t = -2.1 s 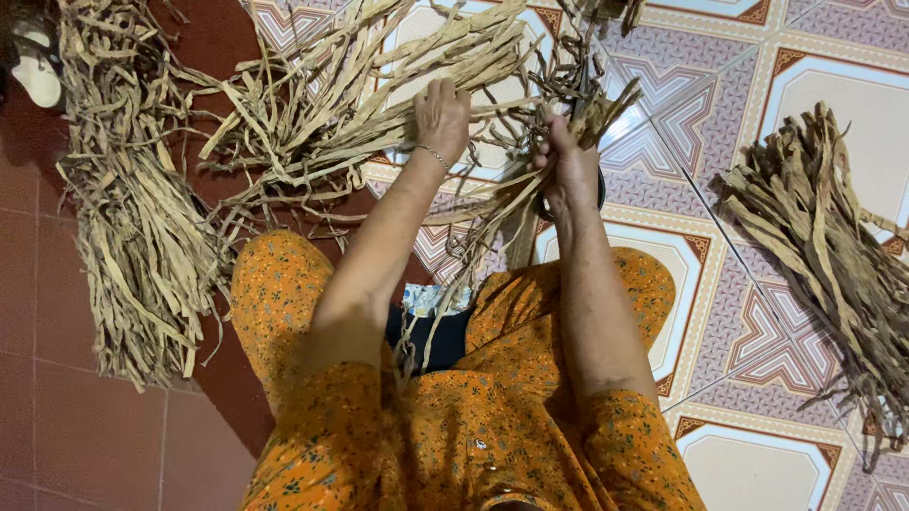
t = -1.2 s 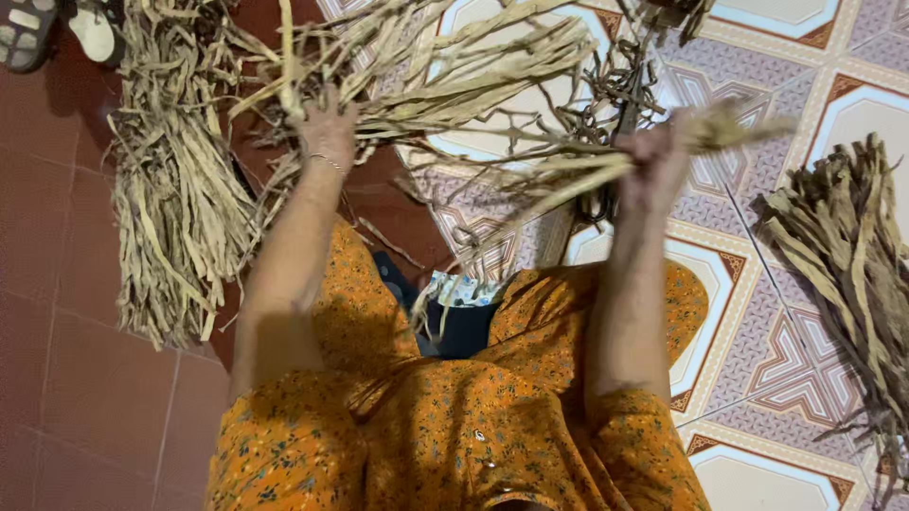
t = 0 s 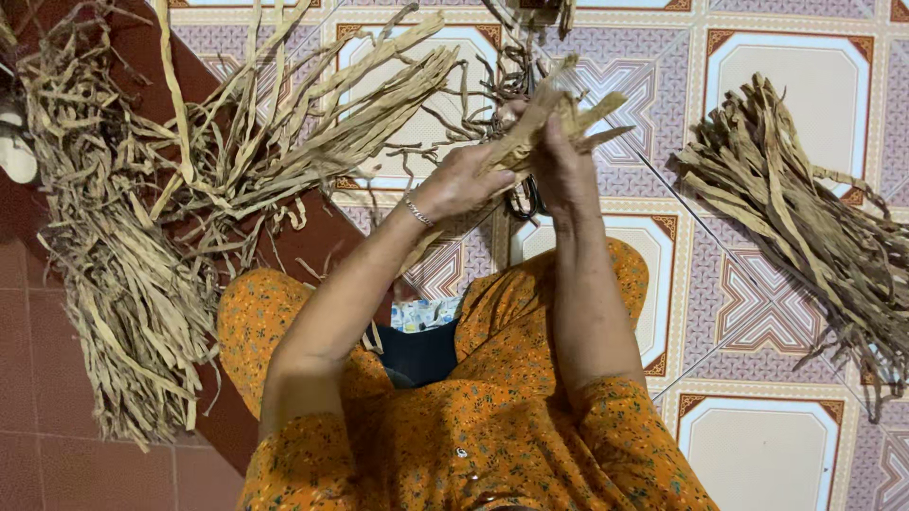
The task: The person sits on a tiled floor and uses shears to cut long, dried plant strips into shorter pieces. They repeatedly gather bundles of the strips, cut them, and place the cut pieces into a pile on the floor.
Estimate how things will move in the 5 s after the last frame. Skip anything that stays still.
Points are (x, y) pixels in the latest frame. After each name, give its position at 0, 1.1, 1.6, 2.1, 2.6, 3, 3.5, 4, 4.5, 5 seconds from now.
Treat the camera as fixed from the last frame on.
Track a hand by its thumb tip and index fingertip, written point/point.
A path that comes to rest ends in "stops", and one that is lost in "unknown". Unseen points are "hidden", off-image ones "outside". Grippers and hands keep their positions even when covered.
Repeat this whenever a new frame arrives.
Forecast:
black-handled shears: (528, 182) (528, 182) (528, 182) (528, 182) (528, 182) (528, 182) (528, 182) (528, 182) (528, 182) (535, 140)
bundle of dried plant strips: (504, 159) (453, 171) (492, 170) (497, 170) (500, 172) (538, 155) (522, 161) (396, 155) (387, 174) (388, 189)
left hand: (518, 178)/(520, 139) (480, 140)/(478, 120) (490, 157)/(497, 154) (493, 168)/(495, 174) (497, 184)/(484, 191) (550, 253)/(543, 239) (470, 107)/(495, 110) (357, 66)/(376, 71) (414, 111)/(424, 125) (423, 141)/(416, 151)
right hand: (550, 118)/(552, 83) (599, 102)/(592, 110) (531, 116)/(532, 114) (550, 115)/(533, 119) (513, 121)/(509, 121) (626, 94)/(605, 114) (666, 124)/(634, 172) (435, 252)/(441, 256) (449, 345)/(386, 286) (526, 191)/(555, 160)

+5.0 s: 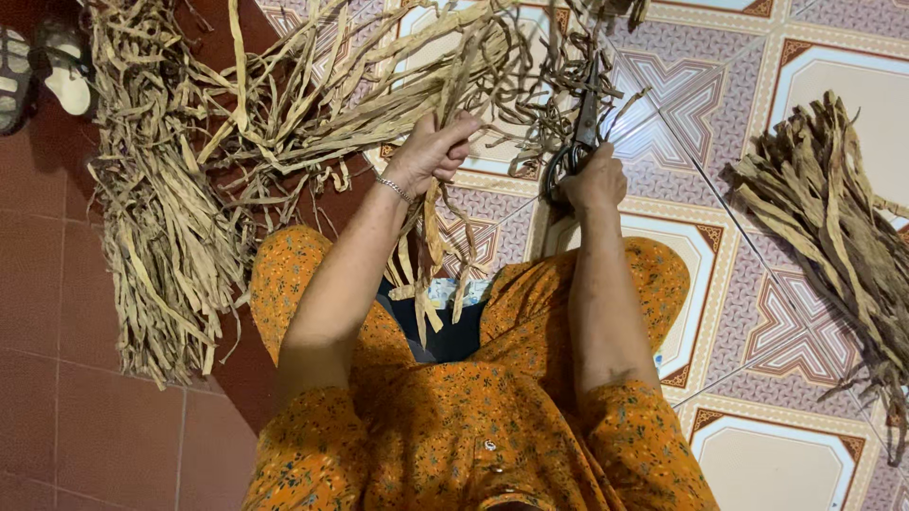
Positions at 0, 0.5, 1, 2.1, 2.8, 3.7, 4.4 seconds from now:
black-handled shears: (584, 135) (629, 122) (484, 204) (495, 189) (521, 182) (541, 167) (540, 170)
left hand: (478, 119)/(468, 129) (444, 94)/(436, 111) (429, 82)/(428, 99) (468, 107)/(468, 119) (481, 98)/(492, 119) (460, 111)/(470, 121) (456, 109)/(460, 116)
right hand: (565, 185)/(599, 158) (640, 140)/(606, 134) (497, 210)/(471, 202) (496, 205)/(496, 188) (525, 200)/(499, 203) (542, 182)/(531, 200) (538, 192)/(529, 166)

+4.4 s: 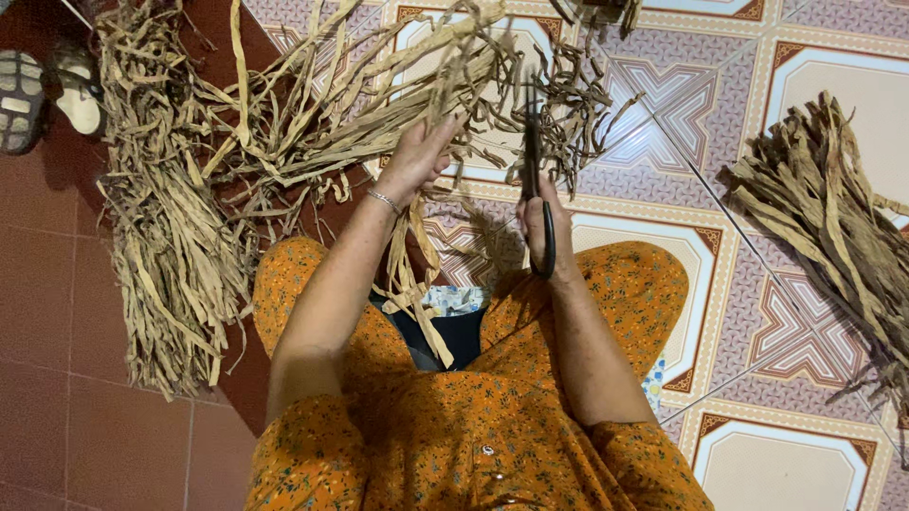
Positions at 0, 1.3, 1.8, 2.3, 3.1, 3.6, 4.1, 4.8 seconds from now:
black-handled shears: (533, 177) (531, 166) (566, 168) (505, 195) (513, 190) (580, 174) (503, 204) (532, 192)
bundle of dried plant strips: (422, 177) (430, 207) (426, 199) (415, 193) (420, 194) (425, 194) (417, 192) (416, 187)
left hand: (450, 119)/(455, 126) (472, 157)/(469, 141) (455, 159)/(459, 165) (438, 137)/(449, 146) (446, 149)/(446, 145) (456, 152)/(463, 159) (452, 140)/(456, 160) (438, 125)/(444, 138)
right hand: (532, 198)/(524, 173) (547, 182)/(511, 176) (579, 172)/(540, 175) (526, 205)/(490, 191) (533, 203)/(497, 187) (595, 175)/(549, 171) (550, 207)/(474, 209) (552, 199)/(504, 196)

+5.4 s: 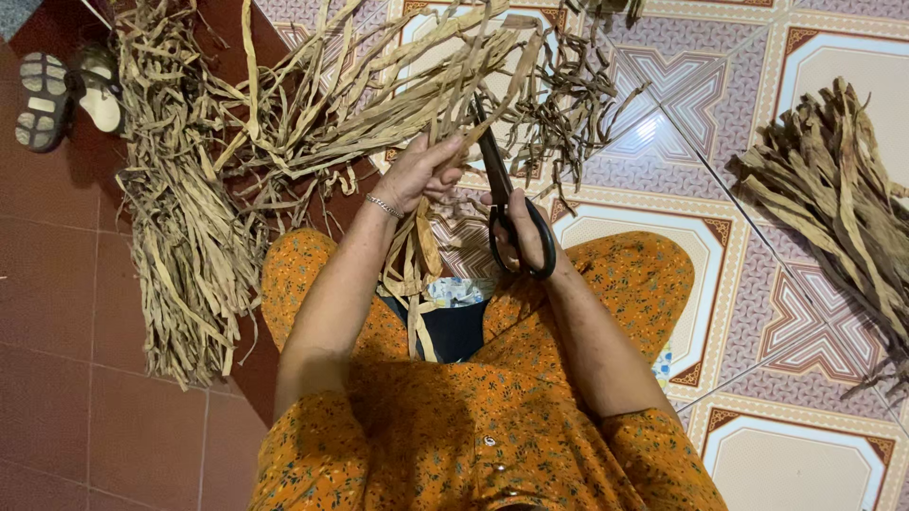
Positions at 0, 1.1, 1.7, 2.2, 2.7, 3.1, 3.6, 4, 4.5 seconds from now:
black-handled shears: (503, 192) (528, 168) stops
bundle of dried plant strips: (426, 182) (447, 158) (744, 214) (868, 253) (897, 269) hidden hidden hidden hidden
left hand: (458, 133)/(458, 149) (462, 78)/(485, 76) (521, 160)/(506, 102) (505, 175)/(494, 146) (491, 186)/(485, 164) (488, 196)/(488, 179) (483, 205)/(483, 190) (470, 187)/(473, 176) (419, 135)/(416, 119)
right hand: (519, 191)/(483, 201) (491, 204)/(494, 165) (760, 211)/(718, 189) outside/(881, 263) outside/(894, 284) (748, 244)/(862, 222) (812, 263)/(861, 185) (788, 254)/(847, 190) (566, 143)/(579, 129)

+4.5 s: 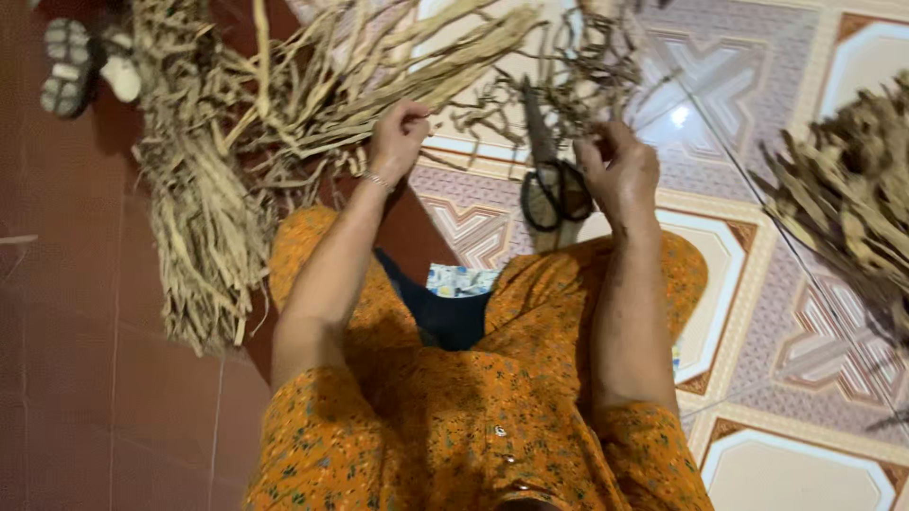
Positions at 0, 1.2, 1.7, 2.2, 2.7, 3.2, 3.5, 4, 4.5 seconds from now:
bundle of dried plant strips: hidden (494, 153) (507, 139) (574, 132) (665, 165) (677, 229) (582, 206) (552, 211) (542, 198)
loose tangle of dried strips: (355, 85) (355, 85) (347, 85) (326, 65) (310, 59) (292, 75) (297, 84) stops
left hand: (428, 122)/(426, 106) (476, 177)/(481, 147) (344, 155)/(399, 103) (313, 119)/(358, 71) (321, 121)/(336, 75) (358, 162)/(343, 89) (479, 130)/(471, 98) (518, 121)/(522, 126) (521, 135)/(527, 127)
right hand: (578, 139)/(592, 124) (543, 113)/(528, 110) (607, 107)/(579, 111) (741, 110)/(705, 105) outside/(884, 133) (893, 112)/(858, 121) (662, 93)/(662, 100) (608, 100)/(605, 106) (581, 104)/(586, 98)

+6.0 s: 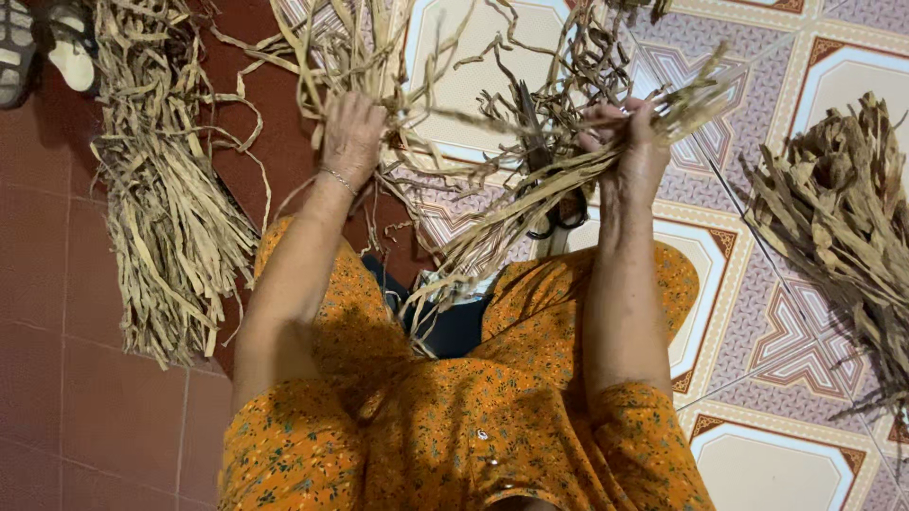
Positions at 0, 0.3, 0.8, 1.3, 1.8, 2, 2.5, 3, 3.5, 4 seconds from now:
bundle of dried plant strips: (568, 177) (662, 168) (636, 171) (604, 177) (599, 162) (600, 165) (594, 165) (589, 157) (581, 156) (573, 158)
loose tangle of dried strips: (348, 71) (288, 73) stops
left hand: (366, 118)/(376, 110) (298, 132)/(296, 105) (366, 141)/(363, 105) (620, 160)/(623, 147) (614, 140)/(615, 143) (608, 129)/(607, 124) (598, 136)/(589, 139) (609, 166)/(601, 151) (594, 152)/(588, 143) (583, 139)/(582, 124)
right hand: (658, 104)/(638, 105) (793, 139)/(766, 133) (753, 139)/(746, 114) (671, 140)/(650, 107) (643, 124)/(635, 112) (642, 125)/(642, 118) (642, 119)/(637, 109) (663, 114)/(637, 83) (645, 119)/(631, 116) (633, 117)/(623, 118)

